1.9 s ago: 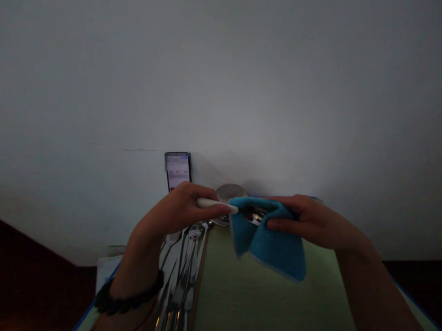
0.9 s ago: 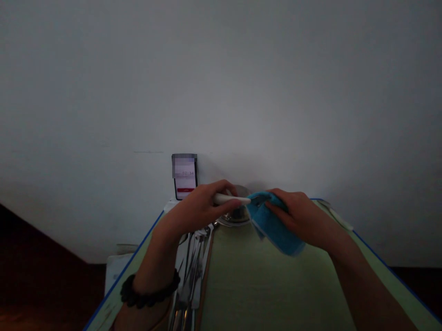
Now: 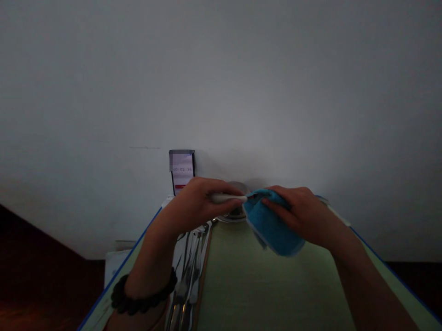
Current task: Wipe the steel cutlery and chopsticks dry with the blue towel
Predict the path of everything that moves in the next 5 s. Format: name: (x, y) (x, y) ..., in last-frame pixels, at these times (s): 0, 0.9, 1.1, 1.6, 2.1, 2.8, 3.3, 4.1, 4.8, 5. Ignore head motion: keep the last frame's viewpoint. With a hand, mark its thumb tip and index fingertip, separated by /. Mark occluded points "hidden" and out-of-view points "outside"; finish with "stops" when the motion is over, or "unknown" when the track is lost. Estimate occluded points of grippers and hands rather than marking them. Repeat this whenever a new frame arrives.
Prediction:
left hand: (243, 203)/(246, 197) (244, 210)/(248, 200) (244, 211)/(248, 200) (242, 213)/(244, 200) (243, 211)/(240, 202) (243, 211)/(238, 210) (246, 211)/(237, 219) (243, 209)/(234, 218) stops
right hand: (266, 202)/(261, 200) (263, 204)/(261, 206) (263, 204)/(261, 205) (263, 204)/(261, 205) (263, 204)/(262, 205) (266, 208)/(257, 207) (261, 205)/(263, 209) (264, 203)/(268, 208) stops

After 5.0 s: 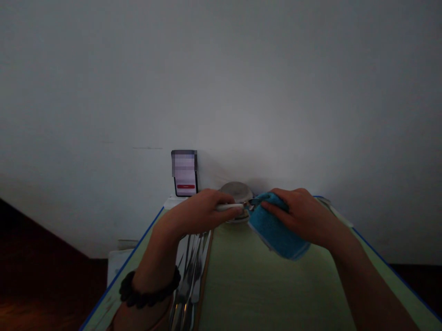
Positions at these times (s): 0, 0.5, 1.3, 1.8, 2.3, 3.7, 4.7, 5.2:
blue towel: (278, 231) (276, 231) (278, 235) (281, 238) (281, 240) (279, 238) (271, 238) (273, 238)
white-handled steel fork: (238, 206) (238, 206) (238, 208) (236, 209) (236, 209) (235, 211) (235, 211) (237, 220)
left hand: (243, 209)/(235, 217) (245, 209)/(237, 218) (245, 212)/(234, 223) (243, 213)/(233, 222) (243, 213)/(234, 222) (242, 214)/(233, 223) (242, 215)/(232, 224) (243, 224)/(228, 234)
right hand: (264, 205)/(268, 209) (263, 207)/(267, 211) (269, 214)/(259, 212) (272, 219)/(258, 216) (275, 220)/(260, 216) (272, 218)/(260, 217) (258, 210)/(260, 224) (259, 201)/(264, 222)

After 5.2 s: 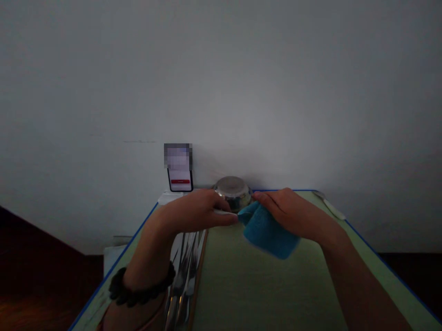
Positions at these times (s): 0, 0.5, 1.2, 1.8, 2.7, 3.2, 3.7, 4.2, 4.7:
blue towel: (269, 232) (271, 229) (270, 240) (260, 241) (264, 245) (262, 247) (266, 233) (262, 235) (260, 238)
white-handled steel fork: (233, 214) (227, 214) (226, 215) (234, 221) (239, 223) (234, 217) (232, 218) (235, 209) (237, 211)
left hand: (239, 218)/(224, 228) (233, 217)/(223, 224) (231, 219)/(223, 225) (239, 225)/(228, 228) (244, 231)/(236, 231) (236, 222)/(238, 221) (234, 223)/(238, 220) (240, 213)/(239, 212) (239, 218)/(238, 216)
right hand: (255, 195)/(260, 216) (259, 196)/(266, 218) (255, 206)/(255, 223) (245, 209)/(250, 224) (247, 211)/(251, 228) (254, 224)/(245, 222) (257, 215)/(245, 196) (250, 216)/(246, 212) (249, 215)/(246, 217)

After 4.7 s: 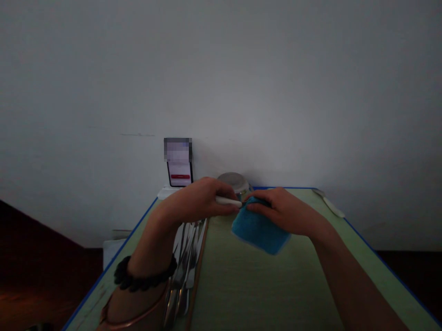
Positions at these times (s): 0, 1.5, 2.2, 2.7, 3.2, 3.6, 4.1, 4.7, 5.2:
blue towel: (260, 230) (277, 242) (270, 224) (268, 227) (268, 228) (267, 229) (271, 222) (261, 208) (259, 206)
white-handled steel fork: (237, 203) (243, 208) (240, 195) (239, 197) (238, 200) (235, 198) (226, 195) (219, 188) (221, 200)
left hand: (240, 209)/(238, 208) (249, 206)/(231, 223) (247, 199)/(233, 210) (245, 200)/(227, 214) (245, 204)/(229, 214) (242, 201)/(222, 214) (231, 197)/(221, 209) (222, 189)/(231, 180) (227, 187)/(229, 188)
right hand: (249, 207)/(246, 210) (250, 211)/(246, 215) (255, 195)/(256, 200) (254, 199)/(253, 206) (251, 203)/(251, 207) (255, 204)/(248, 206) (256, 195)/(261, 200) (260, 188)/(264, 201) (263, 187)/(252, 181)

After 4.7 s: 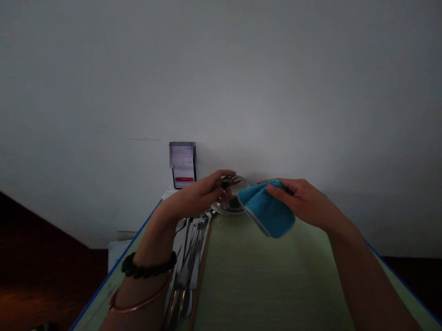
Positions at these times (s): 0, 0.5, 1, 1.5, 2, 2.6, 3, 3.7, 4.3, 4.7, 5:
blue towel: (268, 209) (266, 207) (265, 210) (257, 215) (276, 240) (274, 245) (271, 244) (277, 247) (274, 243) (271, 239) (272, 243)
white-handled steel fork: (226, 188) (227, 201) (229, 208) (238, 186) (248, 197) (245, 205) (239, 206) (239, 206) (250, 201) (247, 203) (244, 204)
left hand: (228, 190)/(237, 181) (233, 187)/(235, 189) (232, 198)/(235, 199) (244, 190)/(248, 188) (248, 195)/(251, 197) (247, 208)/(234, 224) (244, 202)/(232, 218) (229, 199)/(216, 214) (253, 203)/(240, 219) (253, 203)/(242, 217) (242, 200)/(232, 214)
right hand: (267, 188)/(271, 202) (270, 187)/(258, 181) (268, 189)/(255, 180) (255, 195)/(243, 197) (248, 205)/(251, 216) (250, 214)/(249, 218) (247, 210)/(248, 215) (255, 222)/(260, 224) (254, 209)/(258, 216) (252, 209)/(255, 214) (250, 212)/(252, 216)

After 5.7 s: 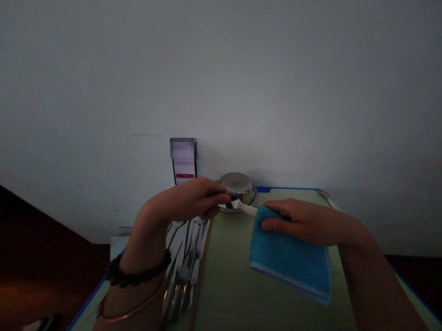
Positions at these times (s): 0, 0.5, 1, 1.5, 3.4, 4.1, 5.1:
blue towel: (289, 257) (269, 249) (316, 272) (305, 295) (305, 295) (287, 307) (256, 265)
white-handled steel fork: (245, 208) (245, 209) (245, 210) (286, 213) (335, 199) (329, 208) (329, 208)
left hand: (232, 200)/(219, 215) (256, 201)/(242, 219) (241, 193)/(229, 212) (297, 199)/(285, 203) (298, 253)/(285, 244) (219, 228)/(211, 228) unknown
right hand: (263, 226)/(266, 228) (250, 220)/(250, 216) (295, 240)/(291, 237) (317, 221)/(294, 215) (334, 208)/(334, 200) (261, 290)/(254, 256) (232, 267)/(234, 239)

